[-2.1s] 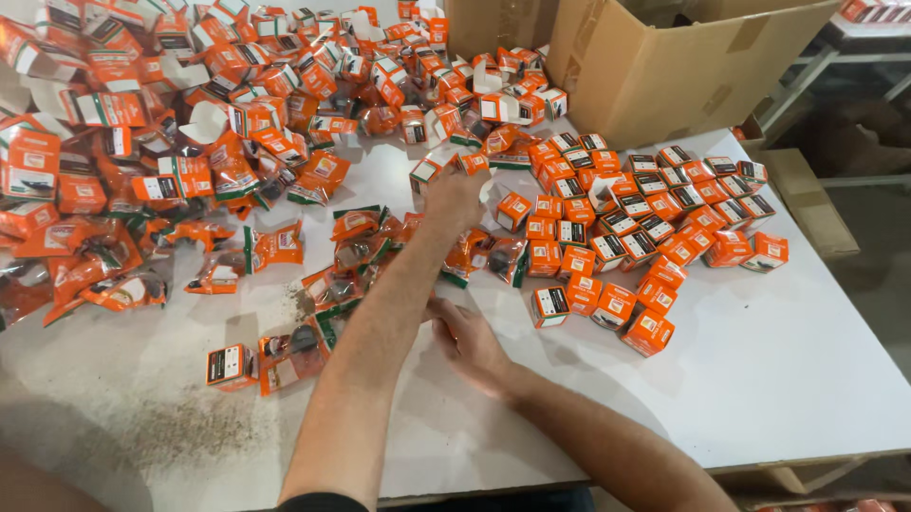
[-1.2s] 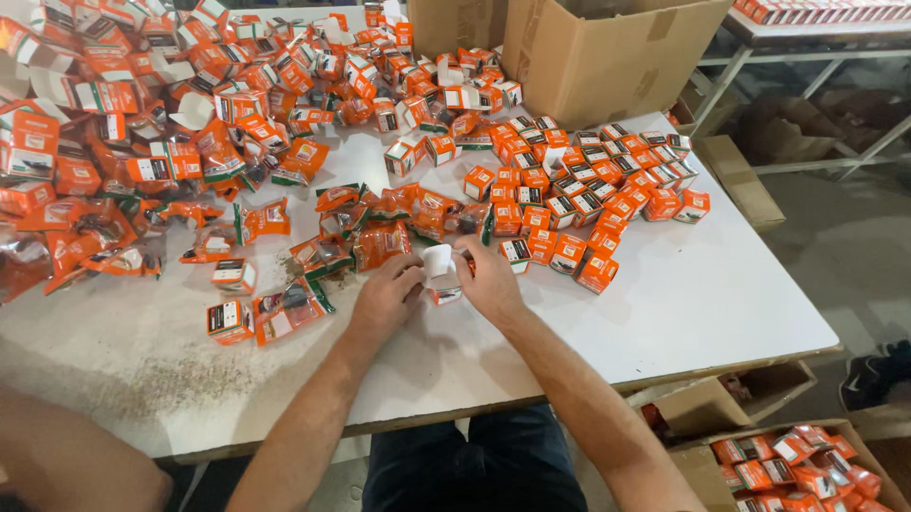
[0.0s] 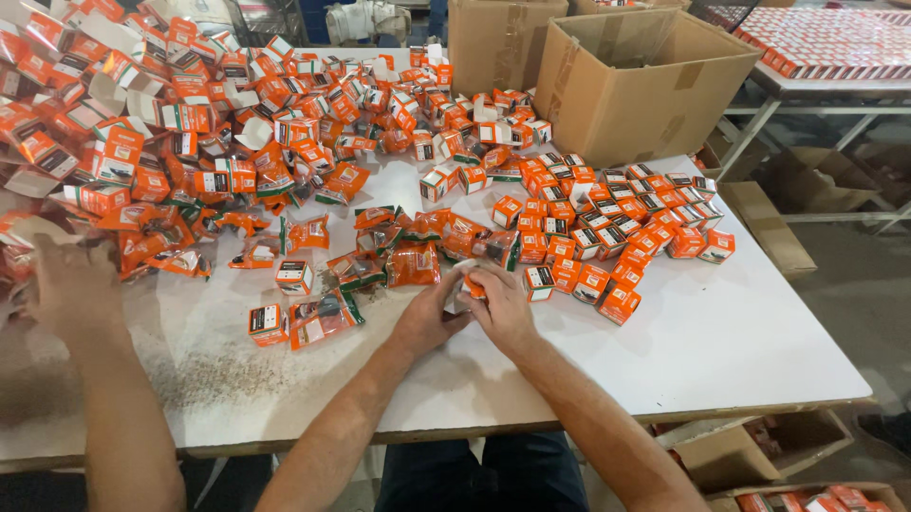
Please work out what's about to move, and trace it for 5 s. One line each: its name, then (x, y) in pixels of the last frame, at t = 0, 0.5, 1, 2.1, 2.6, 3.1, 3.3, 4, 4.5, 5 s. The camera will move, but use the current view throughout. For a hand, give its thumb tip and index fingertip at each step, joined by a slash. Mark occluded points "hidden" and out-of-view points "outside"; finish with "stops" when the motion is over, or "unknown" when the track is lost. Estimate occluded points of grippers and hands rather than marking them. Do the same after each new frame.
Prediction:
small orange carton: (461, 289) (466, 289) (465, 288) (468, 286) (466, 287) (471, 287) (473, 289) (468, 296) (468, 294) (560, 262)
small orange carton: (591, 283) (591, 283) (591, 283) (591, 283) (591, 283) (591, 283) (591, 283) (591, 283) (591, 283) (607, 296)
small orange carton: (619, 303) (619, 303) (619, 303) (619, 303) (619, 303) (619, 303) (619, 303) (619, 303) (619, 303) (649, 322)
left hand: (473, 316)/(463, 269) (473, 318)/(466, 274) (472, 315)/(464, 283) (464, 316)/(465, 294) (466, 315)/(462, 287) (465, 317)/(460, 296) (468, 318)/(463, 302) (466, 315)/(458, 285) (462, 315)/(461, 306) (449, 306)/(455, 294)
right hand: (463, 296)/(473, 273) (472, 282)/(473, 273) (464, 301)/(472, 286) (474, 296)/(475, 283) (478, 296)/(479, 276) (473, 297)/(475, 277) (479, 299)/(495, 261) (469, 305)/(475, 296) (470, 314)/(471, 303) (532, 276)/(538, 262)

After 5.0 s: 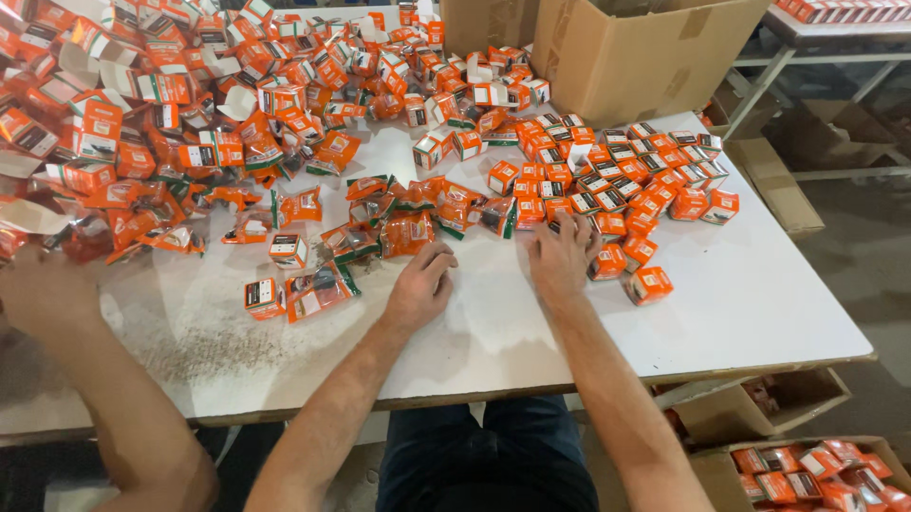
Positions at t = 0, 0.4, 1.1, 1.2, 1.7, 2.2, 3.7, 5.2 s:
small orange carton: (558, 228) (529, 213) stops
small orange carton: (433, 148) (433, 148) (440, 139) (439, 142) (444, 172) (463, 242) (467, 260) (464, 256)
orange and clear plastic packet: (495, 216) (495, 216) (484, 260) (485, 259) (487, 249) hidden hidden (471, 264)
left hand: (445, 276)/(450, 264) (372, 204)/(368, 194) (447, 154)/(432, 114) (441, 157)/(429, 129) (451, 189)/(438, 157) (464, 267)/(462, 236) (470, 289)/(451, 287) (469, 281)/(449, 266)
right hand: (529, 243)/(535, 229) (460, 266)/(462, 238) (477, 278)/(484, 262) (484, 270)/(483, 255) (490, 258)/(479, 236) (464, 266)/(464, 245) (486, 263)/(491, 249) (474, 264)/(470, 252)

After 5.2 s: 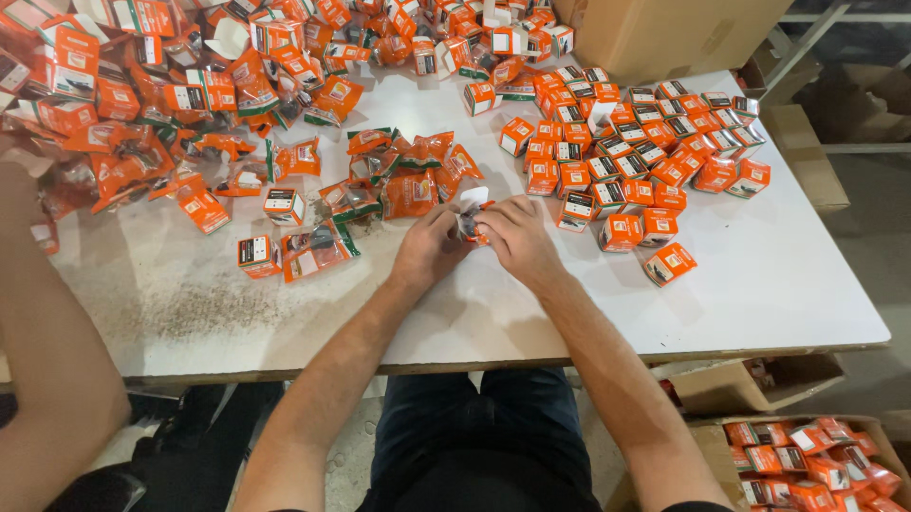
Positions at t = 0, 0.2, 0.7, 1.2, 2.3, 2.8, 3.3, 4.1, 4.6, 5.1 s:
small orange carton: (471, 220) (472, 218) (476, 222) (475, 219) (478, 222) (477, 227) (476, 224) (523, 190) stops
small orange carton: (480, 97) (480, 97) (480, 97) (480, 97) (480, 97) (480, 97) (480, 97) (480, 97) (474, 89) (434, 133)
orange and clear plastic packet: (457, 169) (457, 169) (457, 169) (457, 169) (457, 169) (457, 169) (457, 169) (439, 177) (447, 179) (470, 209)
left hand: (475, 246)/(454, 230) (472, 245)/(460, 221) (471, 248)/(458, 230) (468, 246)/(461, 224) (473, 250)/(461, 229) (473, 245)/(458, 216) (465, 249)/(473, 233) (474, 77)/(468, 48) (473, 108)/(475, 82) (444, 151)/(428, 122)
right hand: (481, 230)/(477, 216) (481, 245)/(480, 217) (478, 219)/(483, 207) (479, 230)/(480, 220) (486, 232)/(499, 212) (478, 235)/(481, 216) (479, 246)/(484, 234) (438, 199)/(435, 160) (449, 195)/(451, 174) (471, 204)/(463, 194)

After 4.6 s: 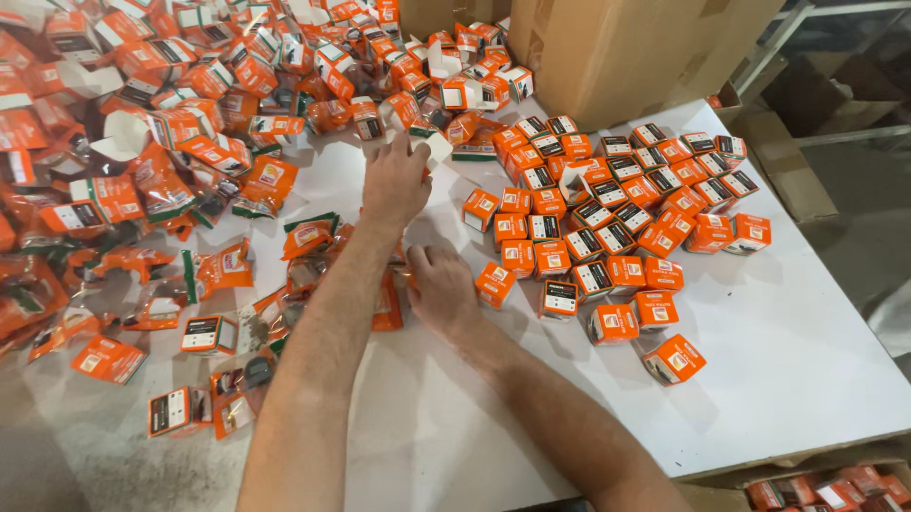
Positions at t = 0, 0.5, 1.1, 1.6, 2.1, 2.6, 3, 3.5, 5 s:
small orange carton: (427, 156) (383, 224) (437, 312) (439, 330) (437, 329) (426, 325) (422, 319) (421, 318) (432, 308)
orange and clear plastic packet: (406, 270) (434, 312) (469, 315) (467, 312) (461, 324) (469, 300) (430, 335) (426, 343) (432, 323)
left hand: (428, 177)/(426, 150) (398, 242)/(374, 212) (455, 350)/(435, 313) (422, 329)/(416, 310) (424, 341)/(417, 332) (444, 344)/(422, 298) (433, 341)/(419, 289) (440, 343)/(427, 303) (441, 336)/(426, 322)
right hand: (411, 281)/(411, 258) (436, 299)/(426, 288) (460, 291)/(477, 303) (446, 309)/(457, 293) (453, 314)/(452, 299) (476, 309)/(491, 258) (438, 336)/(437, 311) (434, 335)/(437, 323) (447, 329)/(462, 294)

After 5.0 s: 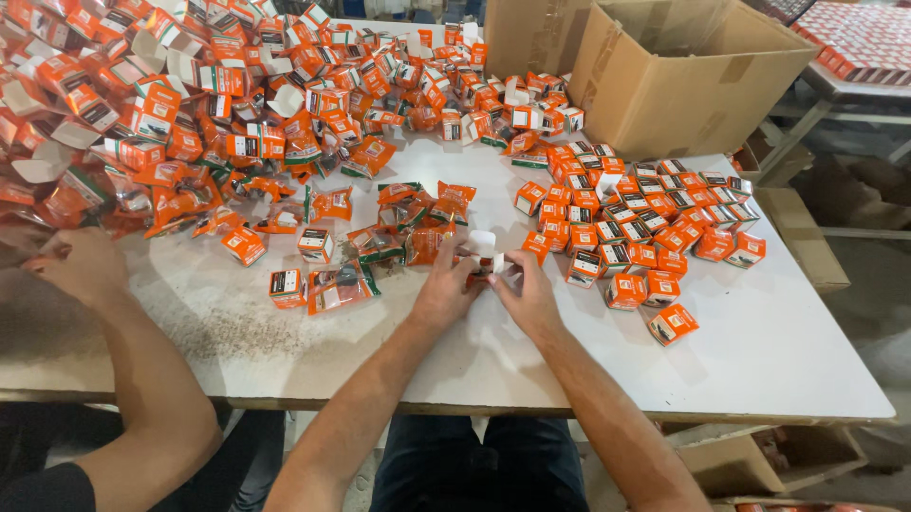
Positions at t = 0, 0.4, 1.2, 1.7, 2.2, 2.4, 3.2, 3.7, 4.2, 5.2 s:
small orange carton: (535, 247) (535, 247) (535, 247) (535, 247) (535, 247) (546, 243) (555, 242) stops
small orange carton: (483, 260) (484, 261) (487, 277) (483, 278) (490, 272) (524, 256) (534, 253) stops
orange and clear plastic packet: (428, 245) (428, 245) (428, 245) (428, 245) (428, 245) (430, 239) (459, 261) (455, 267) (476, 279) hidden
left hand: (485, 285)/(476, 269) (486, 288)/(477, 271) (494, 295)/(480, 263) (488, 292)/(481, 273) (489, 283)/(480, 274) (468, 266)/(458, 247) (470, 281)/(457, 252) (469, 261)/(453, 264) (456, 234)/(469, 265) (395, 56)/(406, 79)
right hand: (491, 280)/(507, 256) (489, 279)/(488, 269) (490, 278)/(491, 264) (492, 287)/(489, 272) (486, 290)/(484, 264) (515, 266)/(521, 239) (496, 280)/(497, 268) (497, 281)/(497, 270) (473, 286)/(478, 253) (454, 278)/(450, 246)

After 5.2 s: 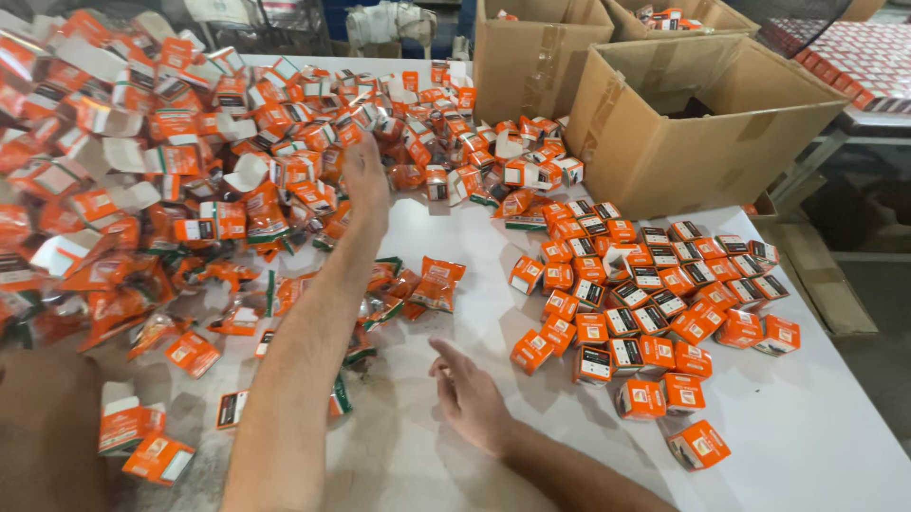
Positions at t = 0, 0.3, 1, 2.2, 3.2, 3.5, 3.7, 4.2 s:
small orange carton: (437, 182) (437, 182) (425, 202) (469, 369) (461, 373) (459, 372) stops
left hand: (366, 126)/(381, 146) (426, 138)/(413, 138) (434, 214)/(426, 180) (466, 407)/(459, 367) (457, 394)/(459, 348) (457, 392)/(460, 351) (461, 391)/(460, 351) (464, 389)/(464, 360)
right hand: (440, 379)/(434, 342) (433, 399)/(416, 371) (434, 391)/(414, 368) (490, 360)/(495, 354) (464, 403)/(468, 363) (459, 402)/(460, 373) (462, 390)/(461, 371) (462, 388)/(468, 372)

